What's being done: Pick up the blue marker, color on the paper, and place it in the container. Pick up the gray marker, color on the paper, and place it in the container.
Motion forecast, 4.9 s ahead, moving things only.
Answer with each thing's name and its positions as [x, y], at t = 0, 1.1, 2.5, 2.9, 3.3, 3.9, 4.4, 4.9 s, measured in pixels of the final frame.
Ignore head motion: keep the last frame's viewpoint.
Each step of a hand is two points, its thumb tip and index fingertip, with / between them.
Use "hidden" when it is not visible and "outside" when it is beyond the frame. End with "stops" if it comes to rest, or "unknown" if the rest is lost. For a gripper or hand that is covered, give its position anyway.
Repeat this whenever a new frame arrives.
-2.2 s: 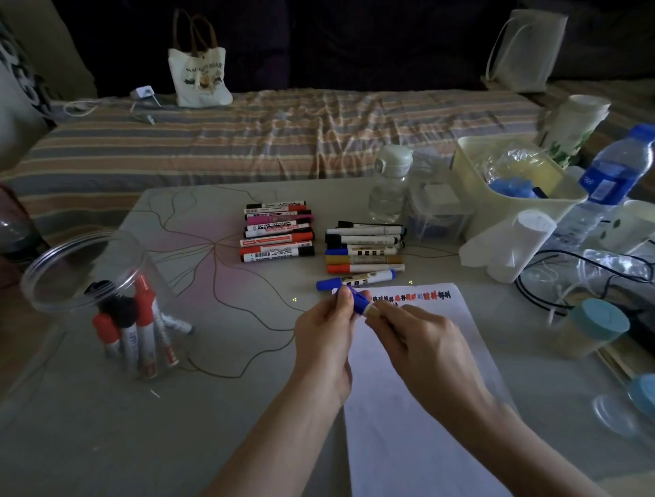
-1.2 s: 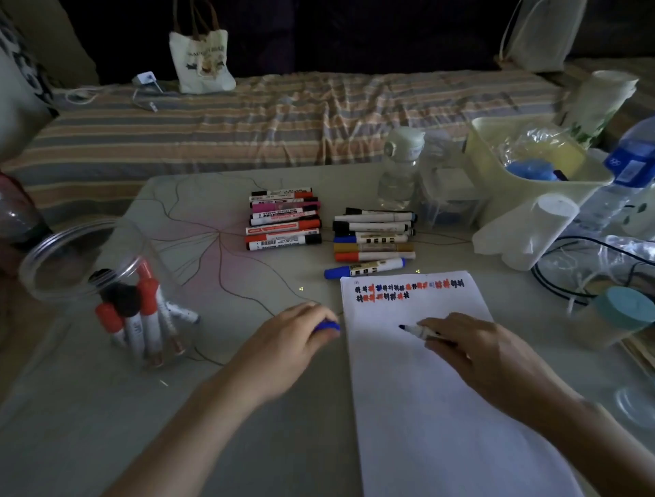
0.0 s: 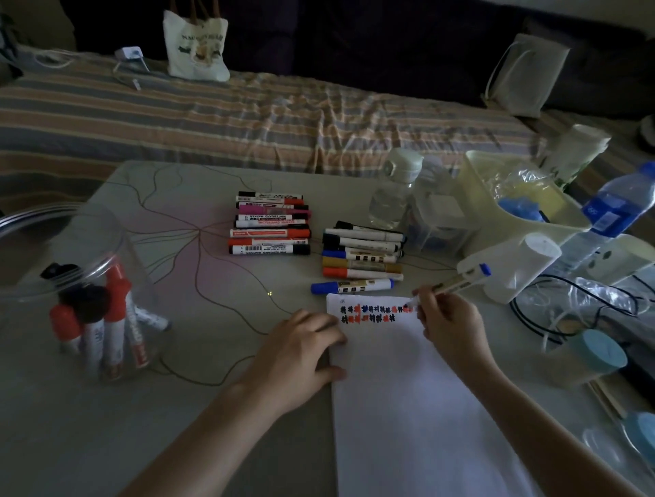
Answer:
blue-capped white marker: [454, 283] [437, 297] [473, 286] [399, 321] [353, 319] [344, 317] [270, 303] outside
left hand: [351, 367]/[351, 330] [351, 369]/[352, 331] [324, 329]/[332, 318] [300, 350]/[301, 338] [294, 345]/[299, 334] [296, 344]/[293, 327] [228, 304]/[204, 280] outside
right hand: [420, 289]/[411, 303] [409, 305]/[409, 316] [447, 274]/[426, 295] [381, 326]/[365, 341] [324, 327]/[319, 353] [349, 304]/[328, 325] [271, 369]/[282, 345] [195, 332]/[188, 328]

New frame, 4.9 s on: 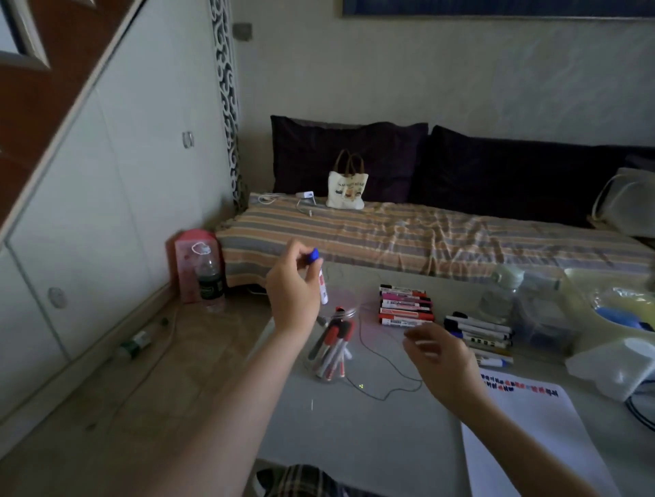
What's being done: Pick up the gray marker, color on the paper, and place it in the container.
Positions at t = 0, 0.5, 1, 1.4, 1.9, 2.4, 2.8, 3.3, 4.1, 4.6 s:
blue-capped white marker: [319, 279] [320, 329] stops
black-capped gray marker: [405, 323] [405, 323] [405, 323] [402, 339] [465, 343] [509, 386] [512, 382] [508, 389] [547, 398] [577, 389]
left hand: [319, 260]/[316, 259] [407, 328]/[408, 322] [410, 413]/[400, 387] [412, 413]/[401, 387] [415, 380]/[407, 364] [474, 383]/[469, 370] [473, 363]/[474, 365] [483, 368]/[494, 369] [480, 388]/[472, 379] [489, 416]/[484, 387]
right hand: [407, 341]/[405, 337] [428, 361]/[424, 352] [418, 344]/[412, 333] [406, 346]/[409, 334] [456, 346]/[459, 349] [514, 379]/[501, 387] [517, 384]/[508, 388] [506, 382]/[494, 394] [545, 390]/[526, 371] [558, 380]/[547, 388]

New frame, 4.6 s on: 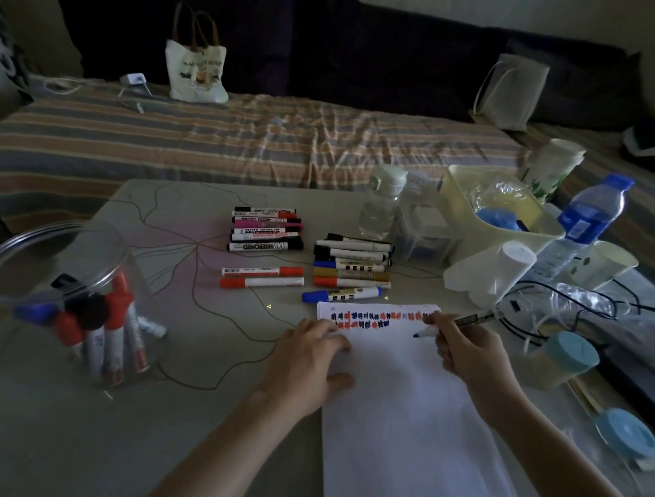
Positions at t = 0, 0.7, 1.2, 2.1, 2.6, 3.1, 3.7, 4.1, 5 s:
black-capped gray marker: [456, 323] [434, 304] [431, 305] [432, 307] [464, 289] [392, 348] [371, 338] [357, 341] [300, 343]
left hand: [358, 372]/[354, 333] [361, 375]/[354, 336] [361, 377]/[353, 337] [363, 375]/[356, 334] [328, 354]/[327, 349] [271, 347]/[271, 349] [278, 332]/[284, 332] [286, 332]/[290, 330] [289, 323]/[270, 294]
right hand: [436, 312]/[424, 323] [401, 310]/[403, 323] [401, 311]/[404, 319] [401, 311]/[401, 316] [418, 290]/[424, 305] [364, 332]/[348, 347] [344, 328]/[339, 341] [331, 343]/[327, 346] [306, 372]/[309, 359]

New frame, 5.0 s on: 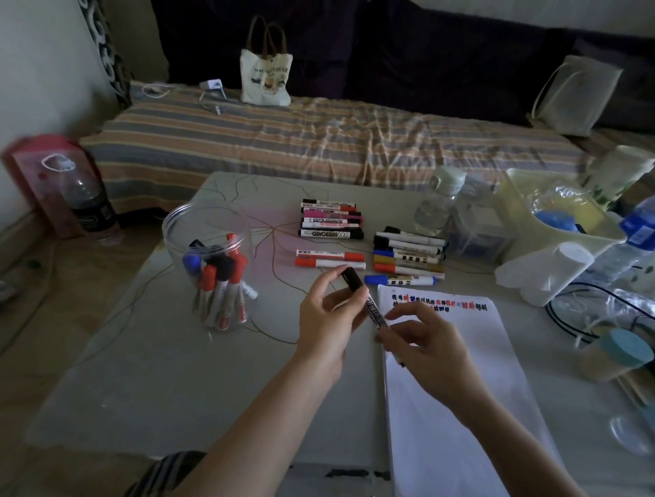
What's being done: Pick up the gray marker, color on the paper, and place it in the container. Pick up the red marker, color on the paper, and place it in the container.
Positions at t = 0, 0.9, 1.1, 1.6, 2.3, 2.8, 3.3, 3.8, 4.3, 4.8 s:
black-capped gray marker: [372, 310] [164, 184] [189, 206] [185, 259] [185, 259] hidden hidden hidden hidden hidden
red marker with white barrel: [331, 263] [331, 263] [331, 263] [331, 263] [325, 287] [398, 319] [427, 315] [447, 327] [490, 292] [501, 294]
left hand: [367, 291]/[350, 268] [145, 161]/[102, 132] [197, 202]/[178, 189] [315, 317]/[313, 288] [314, 321]/[306, 295] [369, 296]/[370, 289] [407, 287]/[418, 284] [393, 298]/[391, 299] [408, 336]/[405, 304] [410, 345]/[408, 313]
right hand: [381, 331]/[383, 321] [270, 297]/[269, 294] [313, 318]/[309, 317] [358, 290]/[351, 271] [321, 285]/[326, 276] [392, 318]/[385, 328] [425, 309]/[409, 328] [438, 319]/[432, 301] [469, 305]/[454, 297] [466, 294]/[467, 299]

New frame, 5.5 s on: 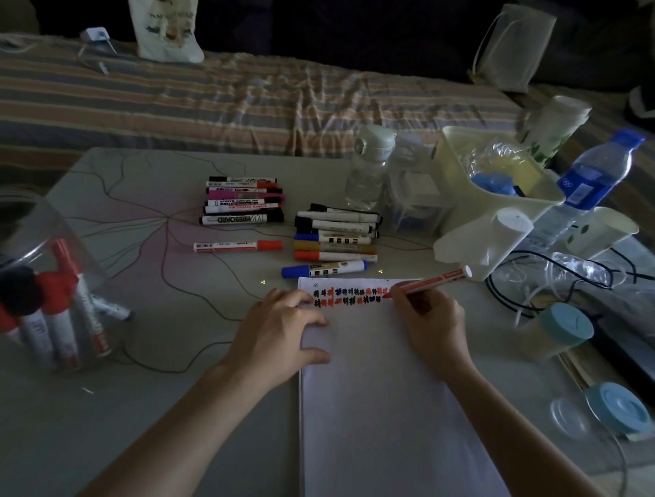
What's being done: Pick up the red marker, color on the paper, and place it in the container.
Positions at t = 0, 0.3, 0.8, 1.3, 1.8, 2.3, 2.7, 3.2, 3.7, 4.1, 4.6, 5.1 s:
red marker with white barrel: [429, 283] [431, 284] [428, 284] [430, 282] [440, 256] [389, 294] [379, 294] [375, 303] [346, 300] [356, 247] [335, 255] [335, 255]
red marker with red-printed barrel: [237, 246] [237, 246] [237, 246] [237, 246] [237, 246] [237, 246] [237, 246] [237, 246] [237, 246] [237, 246] [237, 246] [266, 213]
left hand: [335, 353]/[332, 310] [335, 354]/[332, 311] [336, 353]/[332, 310] [308, 326]/[314, 307] [300, 298]/[294, 289] [262, 289]/[264, 282] [286, 290]/[286, 284] [302, 310]/[295, 299] [275, 289]/[274, 275] [256, 317]/[242, 279] [246, 319]/[228, 288] [243, 274]/[236, 263]
right hand: [397, 287]/[398, 295] [399, 288]/[401, 297] [397, 288]/[399, 299] [396, 291]/[398, 298] [386, 259]/[386, 276] [336, 286]/[331, 311] [325, 294]/[323, 302] [325, 306]/[322, 312] [334, 320]/[327, 311] [349, 246]/[347, 235] [265, 240]/[256, 222] [254, 217]/[256, 219]

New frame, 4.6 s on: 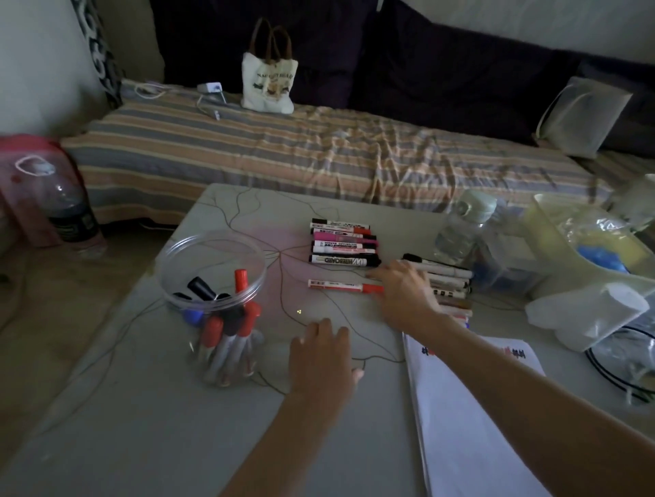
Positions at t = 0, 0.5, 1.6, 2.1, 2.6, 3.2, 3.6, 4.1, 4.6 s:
red marker with red-printed barrel: [346, 287] [407, 267] [490, 375] [522, 369] [579, 360] [545, 349] stops
left hand: [362, 359]/[344, 327] [370, 318]/[356, 305] [411, 314]/[409, 312] [434, 368]/[427, 352] [450, 394]/[436, 351] [449, 399]/[431, 354] [447, 401]/[430, 356] [450, 399]/[432, 353] [450, 396]/[434, 352]
right hand: [374, 284]/[365, 267] [395, 269]/[396, 272] [477, 376]/[469, 364] [515, 375]/[505, 360] [541, 349]/[532, 347] [505, 350]/[505, 347] [504, 352]/[504, 362] stops

